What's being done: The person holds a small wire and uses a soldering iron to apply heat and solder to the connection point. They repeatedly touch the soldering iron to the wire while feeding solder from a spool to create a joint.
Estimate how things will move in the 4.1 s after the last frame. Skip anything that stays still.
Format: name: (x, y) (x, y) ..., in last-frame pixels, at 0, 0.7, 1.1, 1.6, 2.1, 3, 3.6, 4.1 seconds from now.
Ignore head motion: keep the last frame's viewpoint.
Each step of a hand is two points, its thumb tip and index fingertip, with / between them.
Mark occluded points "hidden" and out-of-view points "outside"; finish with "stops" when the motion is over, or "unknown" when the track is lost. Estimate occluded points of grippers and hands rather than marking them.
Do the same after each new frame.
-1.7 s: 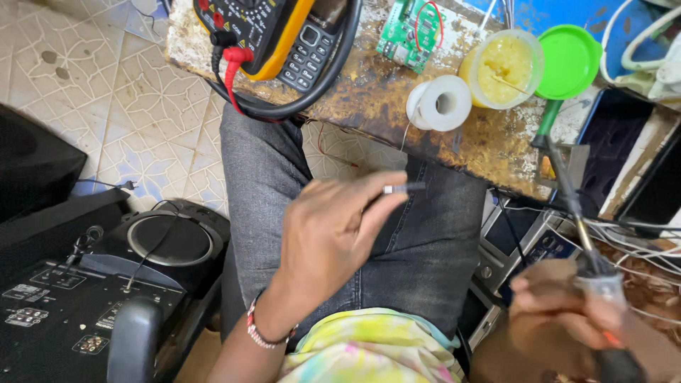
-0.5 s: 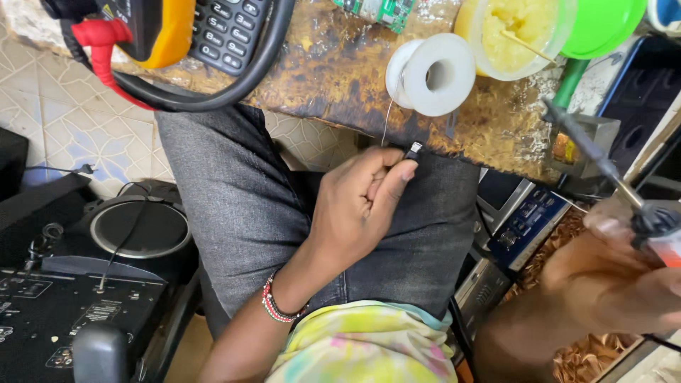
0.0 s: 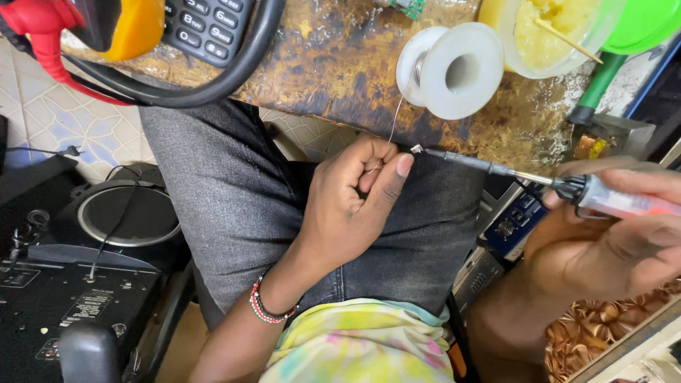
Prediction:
soldering iron: (572, 188) (564, 185) (571, 210) (542, 200) (565, 186) (573, 202) (571, 199) (559, 190)
right hand: (658, 218)/(616, 193) (651, 217)/(604, 183) (656, 261)/(612, 205) (629, 250)/(592, 209) (642, 212)/(601, 177) (652, 250)/(607, 199) (647, 242)/(605, 191) (639, 228)/(594, 186)

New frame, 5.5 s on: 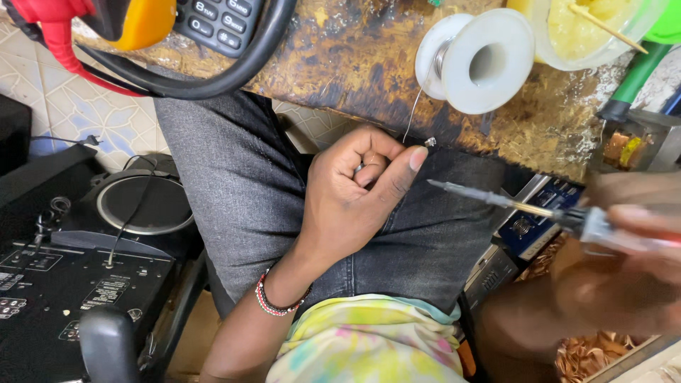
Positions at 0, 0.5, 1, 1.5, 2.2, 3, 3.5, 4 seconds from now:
soldering iron: (572, 220) (590, 193) (587, 190) (593, 218) (591, 195) (584, 192) (552, 223) (584, 269)
small black connector with metal tip: (426, 145) (426, 146) (427, 146) (426, 145) (426, 145) (427, 146) (426, 146) (377, 195)
left hand: (419, 153)/(403, 170) (421, 155)/(401, 170) (420, 155)/(399, 172) (421, 155)/(400, 172) (420, 154)/(400, 171) (421, 158)/(399, 173) (419, 153)/(402, 170) (367, 211)/(354, 221)
right hand: (628, 255)/(627, 231) outside/(630, 191) (678, 238)/(626, 193) (679, 270)/(641, 222) outside/(631, 190) (670, 249)/(627, 203) (647, 242)/(594, 219) (601, 345)/(562, 288)

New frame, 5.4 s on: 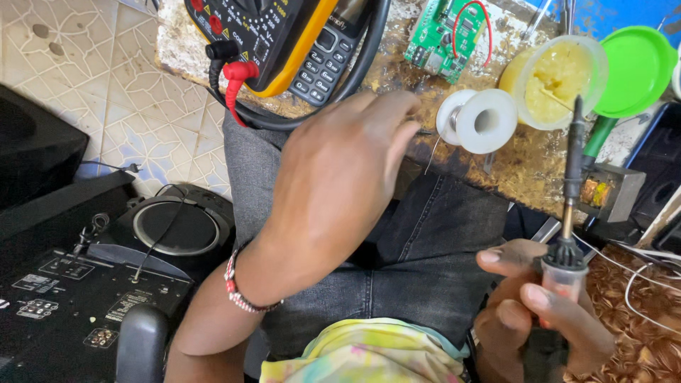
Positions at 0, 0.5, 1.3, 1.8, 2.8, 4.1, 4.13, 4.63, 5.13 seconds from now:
soldering iron: (564, 255) (548, 256) (520, 244) (513, 242) (512, 284) (492, 296) (491, 291) (516, 264) (545, 269)
small black connector with metal tip: (425, 131) (407, 130) stops
short thin wire: hidden hidden hidden (383, 149) (431, 319) (426, 360) (426, 356) (422, 337) (390, 175)
left hand: (411, 130)/(410, 115) (363, 149)/(362, 131) (369, 151)/(362, 128) (371, 148)/(369, 140) (420, 335)/(420, 318) outside outside (409, 335)/(401, 329) (369, 180)/(371, 172)
right hand: (502, 295)/(536, 282) (500, 301)/(522, 281) (483, 293)/(505, 278) (470, 292)/(501, 274) (448, 318)/(482, 327) (441, 324)/(462, 334) (439, 321)/(461, 326) (451, 304)/(484, 291) (494, 328)/(512, 307)

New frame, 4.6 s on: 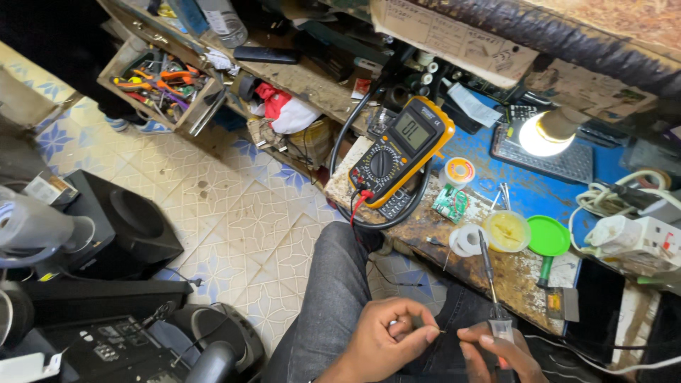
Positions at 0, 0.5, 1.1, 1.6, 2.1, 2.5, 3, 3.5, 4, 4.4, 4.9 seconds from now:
soldering iron: (499, 313) (509, 301) (494, 295) (515, 296) (540, 325) (508, 303) (493, 286) (496, 290) (496, 289) (498, 292) (511, 305)
short thin wire: (443, 332) (425, 250) (433, 252) (428, 258) (431, 265) stops
left hand: (435, 328)/(431, 327) (415, 249)/(416, 247) (426, 249)/(424, 249) (422, 260)/(419, 260) (428, 269)/(422, 263) stops
right hand: (465, 353)/(482, 329) (488, 343)/(495, 324) (481, 330)/(483, 312) (525, 323)/(530, 309) (551, 323)/(535, 346) (515, 295)/(507, 328) (502, 274)/(499, 312) (507, 278)/(496, 315) (505, 281)/(501, 314) (506, 286)/(506, 309) (517, 298)/(504, 331)

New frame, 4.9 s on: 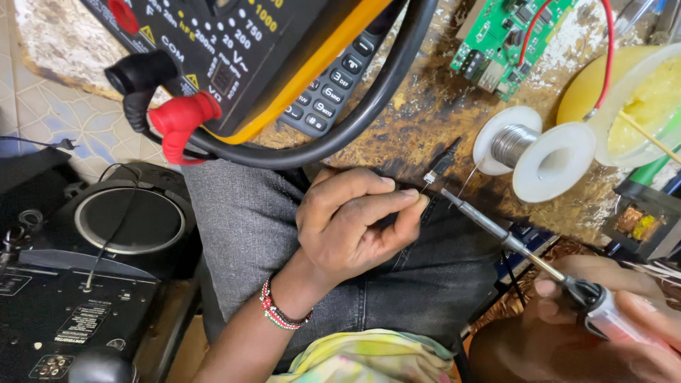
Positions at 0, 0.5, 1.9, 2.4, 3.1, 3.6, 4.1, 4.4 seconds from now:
soldering iron: (581, 292) (551, 317) (659, 332) (653, 342) (634, 324) (631, 323) (575, 291) (576, 290)
short thin wire: hidden (417, 308) (425, 213) (415, 198) stops
left hand: (422, 202)/(409, 197) (429, 244)/(415, 266) (405, 217)/(398, 214) (400, 209)/(394, 205) (400, 201)/(393, 202) (393, 203)/(389, 205) stops
right hand: (638, 354)/(538, 299) (546, 361)/(493, 321) (610, 320)/(597, 324) (615, 304)/(631, 304) (626, 337)/(594, 334) (630, 317)/(603, 315) (596, 289)/(547, 307) (606, 309)/(548, 315)

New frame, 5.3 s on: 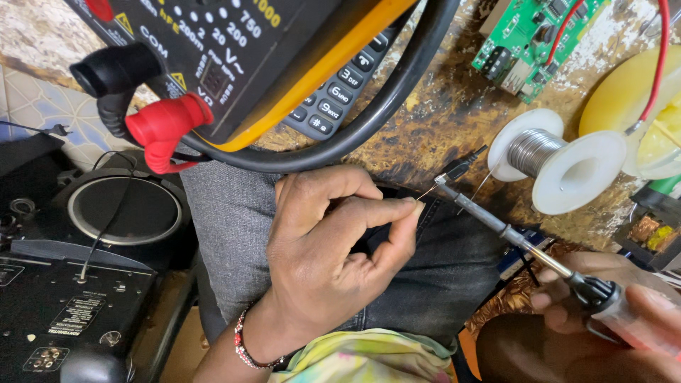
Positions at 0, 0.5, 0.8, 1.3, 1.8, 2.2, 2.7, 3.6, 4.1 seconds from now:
soldering iron: (594, 292) (607, 297) (612, 306) (604, 291) (611, 294) (618, 296) (638, 303) stops
short thin wire: (426, 193) (428, 194) (428, 194) (429, 194) (428, 194) (428, 192) (432, 210) (439, 203) (437, 201)
left hand: (407, 197)/(406, 205) (407, 198)/(408, 204) (409, 200)/(406, 204) (410, 201)/(407, 205) (410, 198)/(407, 206) (409, 197)/(407, 205) (411, 220)/(406, 222) (406, 200)/(412, 216) (422, 201)/(414, 205)
right hand: (640, 319)/(562, 304) (628, 291)/(552, 293) (613, 322)/(607, 301) (653, 366)/(627, 284) (639, 339)/(634, 280) (647, 351)/(635, 274) (609, 292)/(581, 291) (560, 262)/(585, 277) (577, 287)/(593, 305)

